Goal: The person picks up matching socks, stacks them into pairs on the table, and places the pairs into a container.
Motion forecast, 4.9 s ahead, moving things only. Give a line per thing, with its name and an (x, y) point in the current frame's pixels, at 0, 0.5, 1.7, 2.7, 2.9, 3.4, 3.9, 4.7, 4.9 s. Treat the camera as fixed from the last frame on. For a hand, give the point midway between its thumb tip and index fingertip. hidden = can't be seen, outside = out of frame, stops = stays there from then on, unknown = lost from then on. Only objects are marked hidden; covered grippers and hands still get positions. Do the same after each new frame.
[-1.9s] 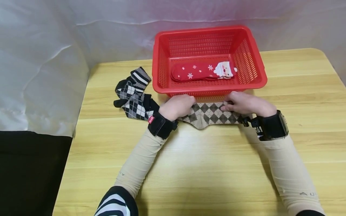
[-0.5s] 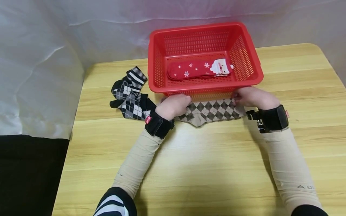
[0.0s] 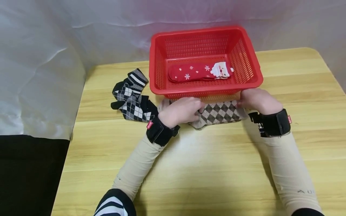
left hand: (197, 117) (196, 116) (187, 116) (197, 121) (198, 122) (198, 122) (186, 119) (183, 114) (187, 111)
right hand: (231, 99) (227, 108) (209, 122) (209, 109) (211, 109) (213, 108) (209, 113) (213, 121) (208, 119)

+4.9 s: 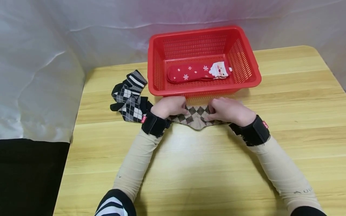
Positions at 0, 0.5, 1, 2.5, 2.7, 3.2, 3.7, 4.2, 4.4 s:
left hand: (187, 111) (187, 114) (184, 117) (199, 110) (197, 115) (196, 117) (188, 115) (186, 114) (184, 114)
right hand: (207, 119) (200, 116) (212, 118) (202, 112) (202, 116) (204, 117) (212, 114) (217, 111) (222, 111)

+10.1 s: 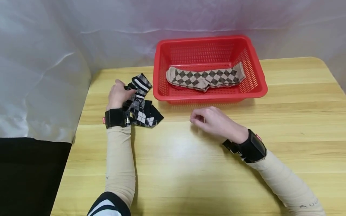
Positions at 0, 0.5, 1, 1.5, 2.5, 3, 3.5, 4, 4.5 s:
black and gray argyle sock: (136, 112) (134, 112) (132, 102) (145, 92) (182, 116) (191, 120) (188, 122) (194, 120) (206, 129)
left hand: (126, 88) (121, 83) (126, 69) (147, 72) (199, 100) (207, 105) (198, 92) (182, 87) (193, 111)
right hand: (190, 122) (192, 122) (192, 122) (192, 121) (186, 115) (189, 112) (192, 134) (197, 126) (201, 122)

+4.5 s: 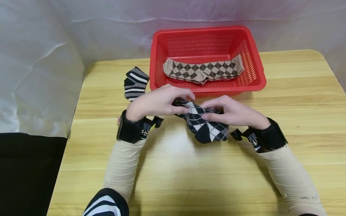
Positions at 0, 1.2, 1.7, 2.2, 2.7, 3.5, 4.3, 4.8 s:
black and gray argyle sock: (204, 124) (203, 121) (202, 119) (202, 119) (203, 119) (203, 117) stops
left hand: (190, 106) (182, 111) (178, 110) (184, 110) (193, 118) (190, 121) (188, 120) (179, 117)
right hand: (198, 117) (220, 115) (218, 114) (217, 112) (210, 112) (215, 120) (217, 118) (218, 118)

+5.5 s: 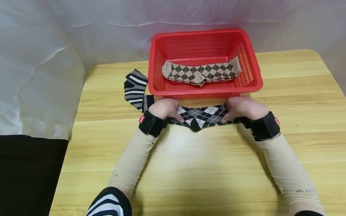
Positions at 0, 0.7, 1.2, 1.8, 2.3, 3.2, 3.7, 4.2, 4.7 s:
left hand: (180, 116) (192, 119) (192, 114) (190, 114) (186, 119) (187, 121) (180, 115) (186, 118) (160, 77)
right hand: (225, 118) (210, 119) (217, 117) (223, 115) (222, 106) (221, 118) (224, 116) stops

